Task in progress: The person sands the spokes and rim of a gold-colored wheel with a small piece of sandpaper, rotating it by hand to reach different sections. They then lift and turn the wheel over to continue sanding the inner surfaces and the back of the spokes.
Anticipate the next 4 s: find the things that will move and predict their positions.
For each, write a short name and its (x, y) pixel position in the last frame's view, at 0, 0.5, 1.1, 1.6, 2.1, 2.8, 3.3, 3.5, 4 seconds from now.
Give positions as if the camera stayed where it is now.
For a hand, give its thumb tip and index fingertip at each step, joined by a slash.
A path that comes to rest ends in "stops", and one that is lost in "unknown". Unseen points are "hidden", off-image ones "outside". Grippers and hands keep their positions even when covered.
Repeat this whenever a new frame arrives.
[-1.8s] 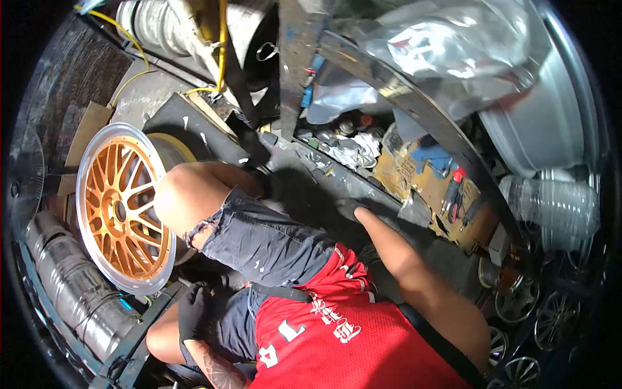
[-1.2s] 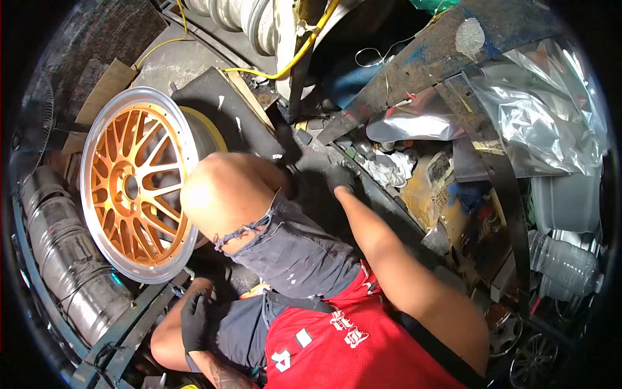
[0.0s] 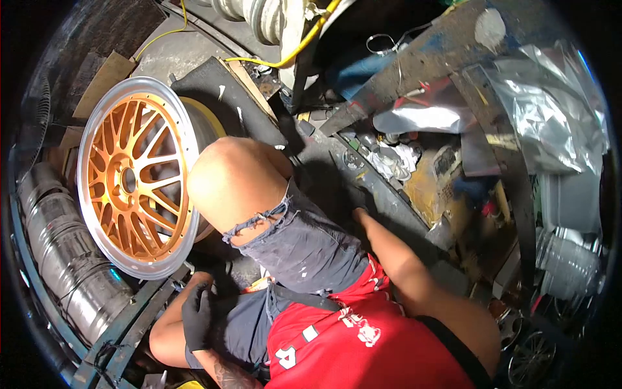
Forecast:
small piece of sandpaper: hidden (329, 163) (110, 238) (125, 224) (117, 236) (127, 236) (143, 239) (144, 241) (146, 249)
left hand: (206, 293)/(208, 288) (203, 297)/(200, 279) (106, 251)/(106, 231) (119, 227)/(124, 218) (102, 235)/(114, 212) (120, 246)/(118, 232) (131, 245)/(134, 234) (129, 248)/(132, 235) (125, 251)/(131, 237)
right hand: (344, 192)/(348, 193) (337, 161)/(331, 153) (116, 244)/(123, 234) (123, 231)/(130, 228) (127, 234)/(108, 234) (137, 225)/(120, 214) (132, 232)/(144, 223) (131, 229)/(151, 225) (134, 238)/(151, 233)

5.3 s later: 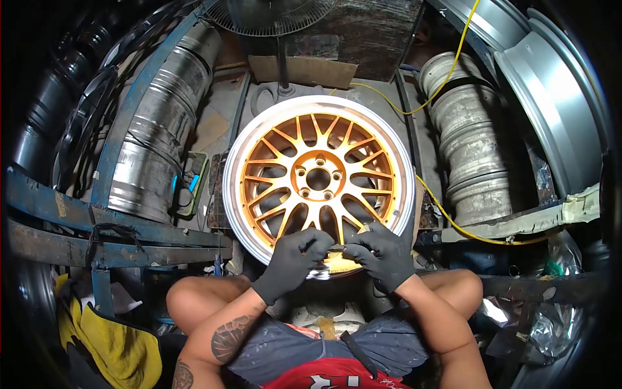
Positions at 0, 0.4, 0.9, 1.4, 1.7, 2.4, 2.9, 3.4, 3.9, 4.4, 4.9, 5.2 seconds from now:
small piece of sandpaper: (339, 260) (337, 260) (337, 263) (336, 246) (335, 237) (341, 237) (335, 215) (346, 228) (337, 253) (326, 250) (326, 250) (322, 246)
left hand: (328, 242)/(332, 244) (334, 245)/(333, 241) (335, 249)/(336, 243) (331, 241)/(330, 234) (328, 219)/(326, 218) (333, 223)/(329, 226) (338, 219)/(334, 206) (340, 231)/(338, 222) (344, 259)/(349, 231) (334, 251)/(335, 229) (334, 258)/(334, 236) (330, 252)/(330, 230)
right hand: (350, 253)/(349, 245) (343, 247)/(340, 239) (345, 251)/(340, 245) (340, 232)/(335, 229) (346, 228)/(341, 221) (349, 228)/(345, 226) (342, 232)/(342, 226) (344, 255)/(350, 216) (338, 276)/(333, 236) (329, 275)/(328, 235) (330, 276)/(329, 242) (327, 272)/(328, 237)

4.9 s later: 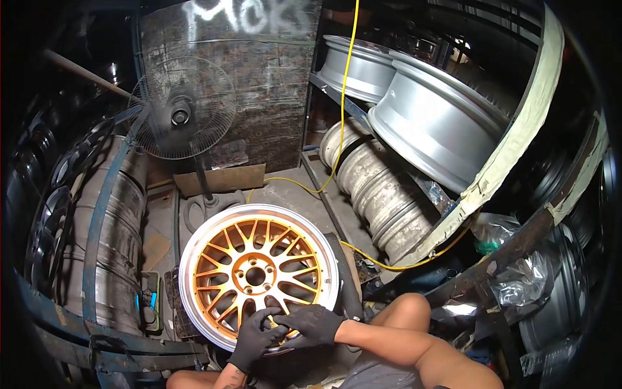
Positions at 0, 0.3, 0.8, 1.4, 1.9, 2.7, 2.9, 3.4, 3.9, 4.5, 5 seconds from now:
small piece of sandpaper: (276, 326) (272, 324) (274, 322) (287, 317) (281, 320) (278, 320) (279, 320) (284, 320) (281, 318) stops
left hand: (284, 330)/(278, 314) (280, 327)/(274, 311) (277, 326)/(273, 309) (279, 315)/(275, 299) (276, 311)/(272, 294) (272, 311)/(269, 300) (274, 312)/(273, 307) (281, 313)/(276, 308) (277, 313)/(274, 309) stops
right hand: (287, 344)/(275, 319) (283, 342)/(272, 316) (282, 342)/(270, 315) (279, 323)/(271, 309) (282, 319)/(279, 320) stops

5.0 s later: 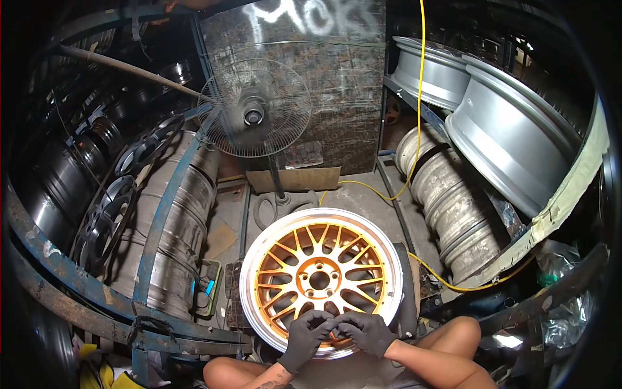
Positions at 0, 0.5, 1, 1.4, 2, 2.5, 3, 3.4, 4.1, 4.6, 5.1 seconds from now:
right hand: (339, 328)/(335, 322) (340, 330)/(334, 323) (339, 331)/(333, 323) (340, 331)/(334, 321) (337, 330)/(333, 321) (338, 332)/(334, 328) (336, 334)/(335, 327) (337, 333)/(334, 332) (336, 333)/(332, 336) stops

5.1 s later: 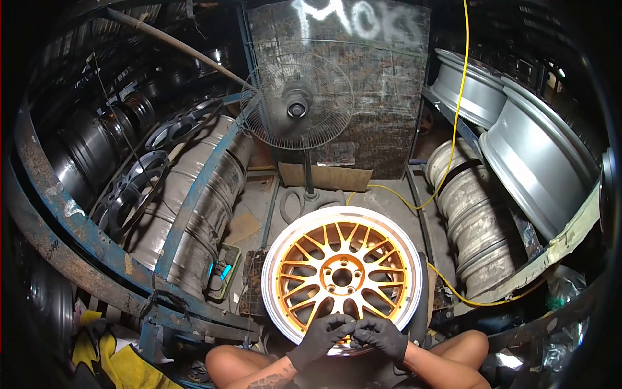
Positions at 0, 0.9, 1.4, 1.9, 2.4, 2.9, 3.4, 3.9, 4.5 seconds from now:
right hand: (356, 331)/(352, 335) (356, 332)/(351, 328) (358, 332)/(354, 329) (356, 334)/(355, 329) (360, 329)/(358, 325) (356, 329)/(358, 324) (357, 330)/(356, 326) (366, 323)/(365, 318) (360, 328)/(360, 324)

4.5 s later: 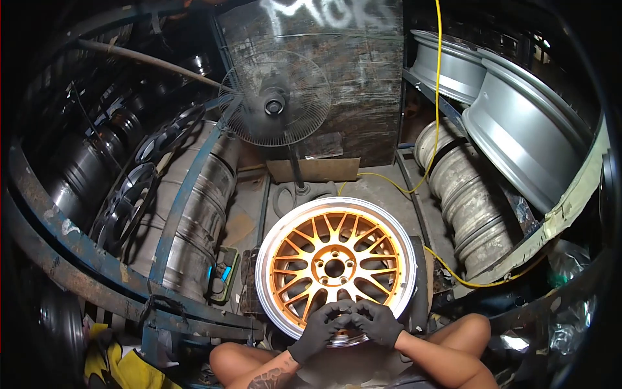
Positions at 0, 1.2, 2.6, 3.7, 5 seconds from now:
small piece of sandpaper: (352, 314) (347, 304) (351, 313) (345, 319) (425, 254)
left hand: (348, 317)/(347, 309) (341, 302)/(343, 295) (343, 309)/(344, 287) (341, 317)/(343, 317) (265, 292)/(257, 283)
right hand: (350, 318)/(351, 314) (351, 305)/(351, 303) (347, 317)/(344, 318) (347, 320)/(345, 323) (412, 262)/(411, 263)

